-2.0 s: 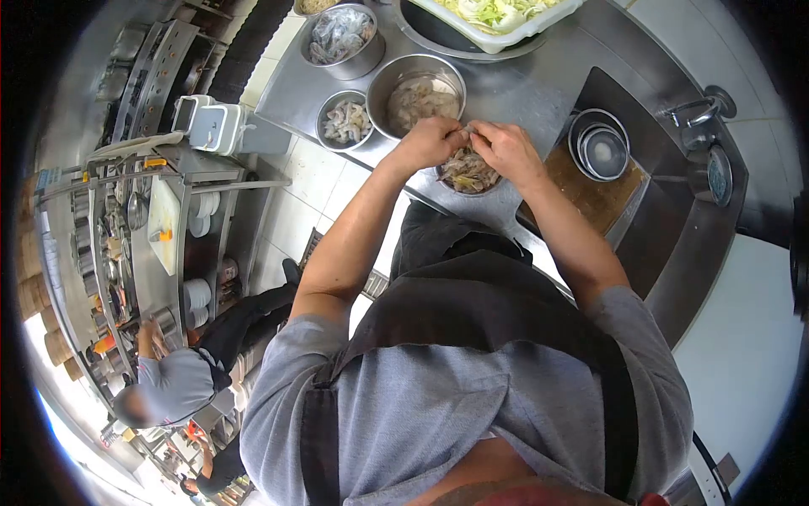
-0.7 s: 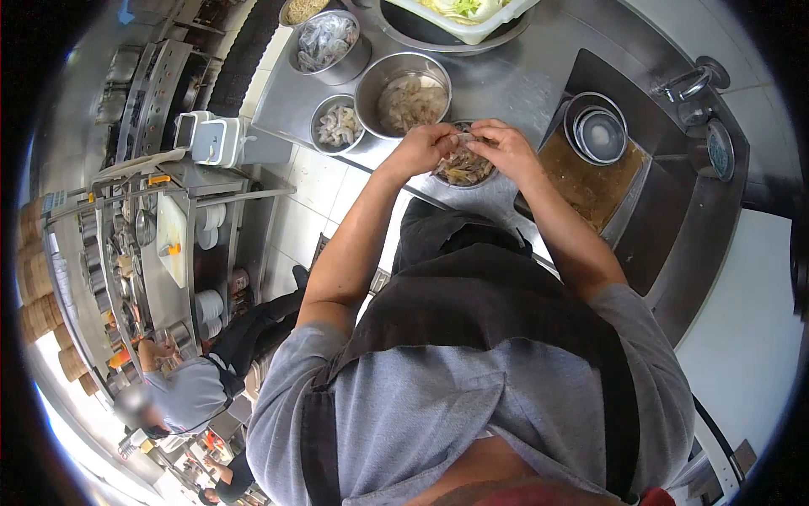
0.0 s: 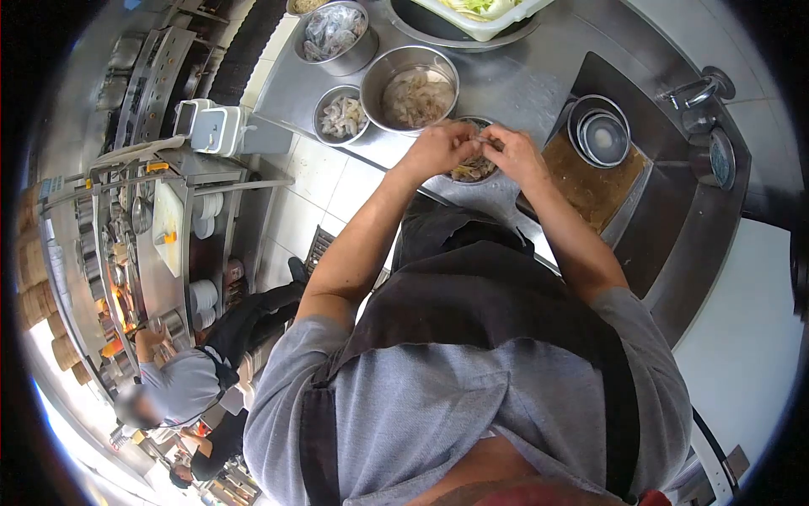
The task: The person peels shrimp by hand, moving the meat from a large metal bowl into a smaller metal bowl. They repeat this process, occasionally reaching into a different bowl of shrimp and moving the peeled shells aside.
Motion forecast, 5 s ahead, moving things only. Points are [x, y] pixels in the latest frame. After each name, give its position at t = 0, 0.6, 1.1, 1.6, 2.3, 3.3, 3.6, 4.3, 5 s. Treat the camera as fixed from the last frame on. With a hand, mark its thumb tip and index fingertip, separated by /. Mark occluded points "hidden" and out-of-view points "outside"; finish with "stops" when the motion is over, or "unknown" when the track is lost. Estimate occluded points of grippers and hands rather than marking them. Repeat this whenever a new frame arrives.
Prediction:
large metal bowl: [410, 90] [410, 90] [413, 89] [408, 74] [564, 123] [608, 122] [614, 124] [622, 116] [611, 114]
raw shrimp: [479, 139] [397, 115] hidden hidden hidden hidden hidden hidden hidden
left hand: [471, 144]/[464, 133] [400, 122]/[397, 126] [379, 109]/[376, 114] [360, 65]/[350, 69] [557, 86]/[548, 76] [620, 86]/[614, 75] [633, 95]/[626, 81] [651, 94]/[644, 84] [644, 96]/[637, 84]
right hand: [484, 150]/[486, 141] [475, 151]/[471, 140] [516, 152]/[514, 137] [544, 170]/[546, 155] [574, 151]/[578, 153] [592, 143]/[588, 141] [589, 142]/[584, 143] [589, 135]/[585, 137] [577, 133]/[572, 134]

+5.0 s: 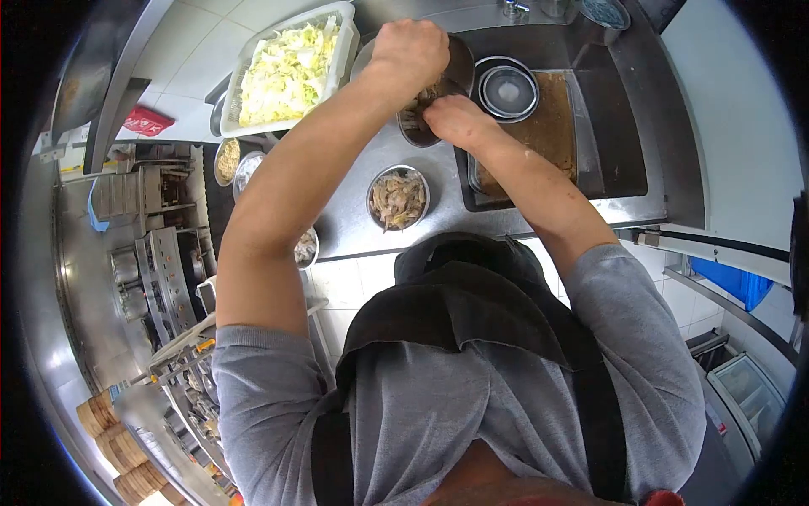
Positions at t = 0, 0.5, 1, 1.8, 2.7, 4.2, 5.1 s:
large metal bowl: [437, 86] [363, 147] [309, 193] [326, 196] stops
raw shrimp: hidden hidden hidden hidden [329, 193] [374, 194] [386, 189]
left hand: [429, 52]/[421, 48] [325, 175]/[329, 175] [303, 227]/[303, 225] [342, 195]/[335, 189] [329, 200]/[325, 195] [370, 202]/[367, 194] [352, 198]/[352, 200]
right hand: [435, 123]/[438, 126] [524, 164]/[534, 166] [469, 169]/[465, 161] [421, 193]/[413, 179] [370, 187]/[364, 175] [400, 183]/[393, 178] [392, 193]/[394, 186]

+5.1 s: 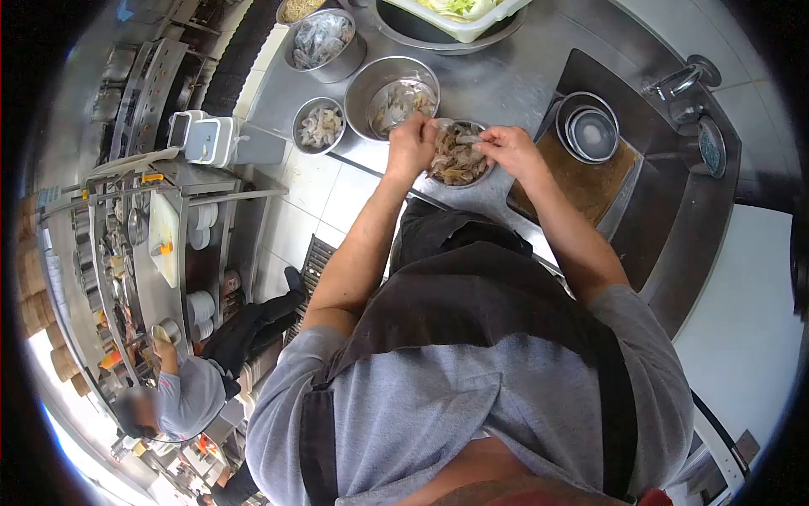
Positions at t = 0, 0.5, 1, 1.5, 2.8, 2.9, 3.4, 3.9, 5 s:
raw shrimp: [469, 139] [467, 142] [449, 145] [408, 135] hidden hidden hidden hidden hidden
left hand: [436, 123]/[430, 125] [463, 148]/[459, 138] [438, 145]/[440, 151] [397, 135]/[401, 143] [399, 90]/[397, 92] [396, 93]/[392, 94] [442, 132]/[431, 116] [445, 140]/[441, 142] [445, 141]/[443, 145]
right hand: [474, 147]/[476, 142] [466, 150]/[467, 139] [463, 149]/[465, 139] [465, 158]/[465, 149] [462, 128]/[461, 117] [451, 113]/[452, 107] [461, 118]/[463, 117] [459, 143]/[460, 136] [475, 146]/[471, 139]

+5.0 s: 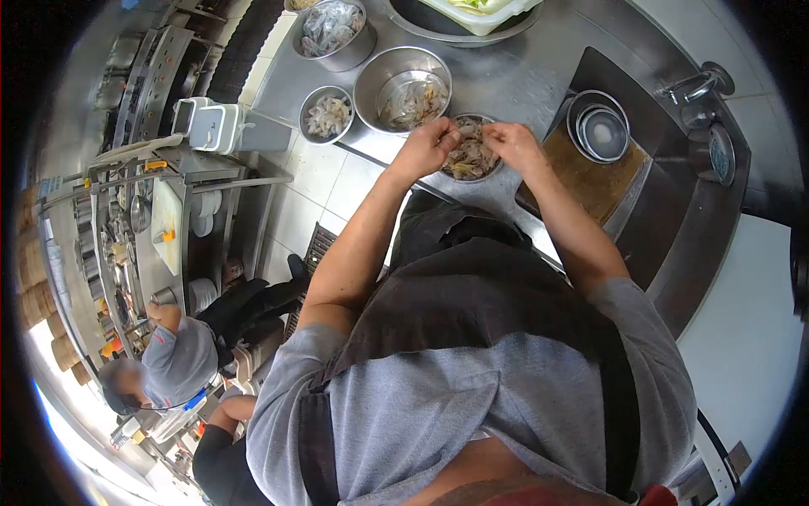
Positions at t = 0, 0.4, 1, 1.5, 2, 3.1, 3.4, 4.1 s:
raw shrimp: [465, 133] [465, 134] [476, 143] [457, 138] [327, 114] hidden hidden hidden
raw shrimp: hidden hidden hidden hidden hidden [416, 102] [460, 117] [469, 126]
left hand: [456, 135]/[454, 139] [453, 133]/[448, 134] [470, 144]/[465, 135] [448, 140]/[449, 148] [327, 113]/[322, 113] [415, 96]/[417, 100] [459, 121]/[464, 120] [466, 136]/[462, 135]
right hand: [486, 141]/[482, 134] [474, 146]/[475, 136] [480, 149]/[481, 140] [469, 145]/[469, 139] [477, 148]/[473, 134] [460, 127]/[457, 117] [461, 129]/[466, 117] [476, 134]/[475, 122]

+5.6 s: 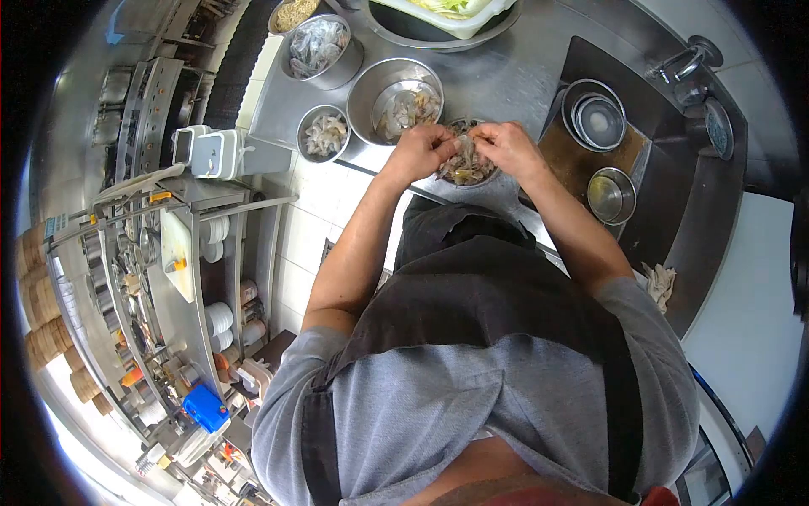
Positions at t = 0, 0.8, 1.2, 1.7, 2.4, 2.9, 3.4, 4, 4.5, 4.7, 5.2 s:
raw shrimp: [464, 143] [465, 133] [484, 133] [471, 138] [454, 146] [447, 142] [320, 126] hidden hidden hidden hidden
raw shrimp: hidden hidden hidden hidden hidden hidden hidden hidden [428, 116] [449, 123] [464, 132]
left hand: [455, 145]/[448, 147] [452, 137]/[447, 141] [450, 145]/[445, 140] [464, 148]/[459, 147] [447, 146]/[449, 155] [433, 144]/[440, 153] [317, 120]/[313, 126] [400, 93]/[397, 94] [423, 111]/[422, 116] [451, 127]/[452, 129] [459, 137]/[453, 139]
right hand: [476, 142]/[471, 138] [472, 144]/[473, 135] [490, 141]/[493, 133] [477, 146]/[476, 134] [467, 149]/[468, 139] [469, 155]/[469, 145] [479, 151]/[475, 138] [483, 148]/[477, 135] [447, 122]/[445, 111] [452, 129]/[454, 115] [470, 139]/[472, 134]

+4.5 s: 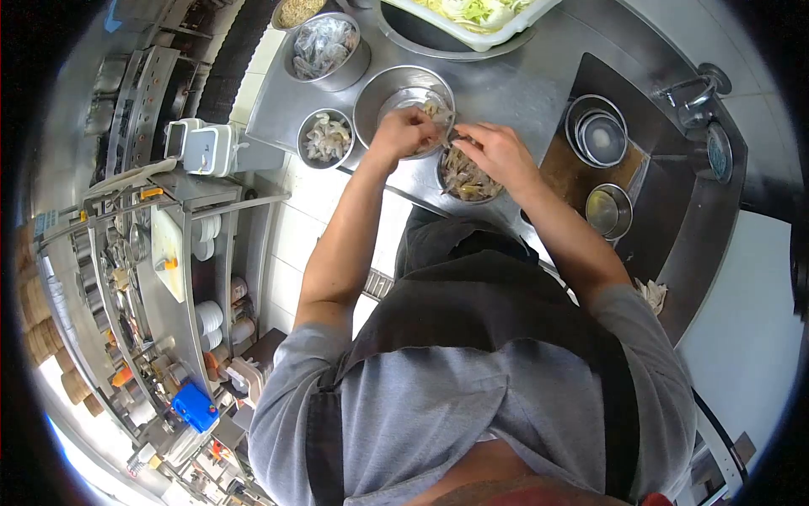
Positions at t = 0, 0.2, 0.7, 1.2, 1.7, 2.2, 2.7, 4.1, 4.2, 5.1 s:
raw shrimp: [441, 132] [464, 142] [477, 151] [478, 156] [476, 150] [500, 154] [484, 161] hidden hidden hidden
left hand: [437, 127]/[434, 131] [466, 147]/[465, 148] [472, 157]/[464, 157] [468, 153]/[465, 159] [470, 150]/[466, 159] [462, 170]/[459, 165] [479, 171]/[472, 164] [412, 117]/[408, 113] [419, 118]/[414, 113] [463, 147]/[461, 138]
right hand: [462, 142]/[461, 130] [467, 149]/[468, 134] [484, 160]/[485, 154] [487, 157]/[479, 147] [484, 160]/[480, 147] [501, 165]/[502, 153] [487, 169]/[486, 158] [486, 164]/[483, 154] [492, 164]/[488, 154] [479, 151]/[476, 141]

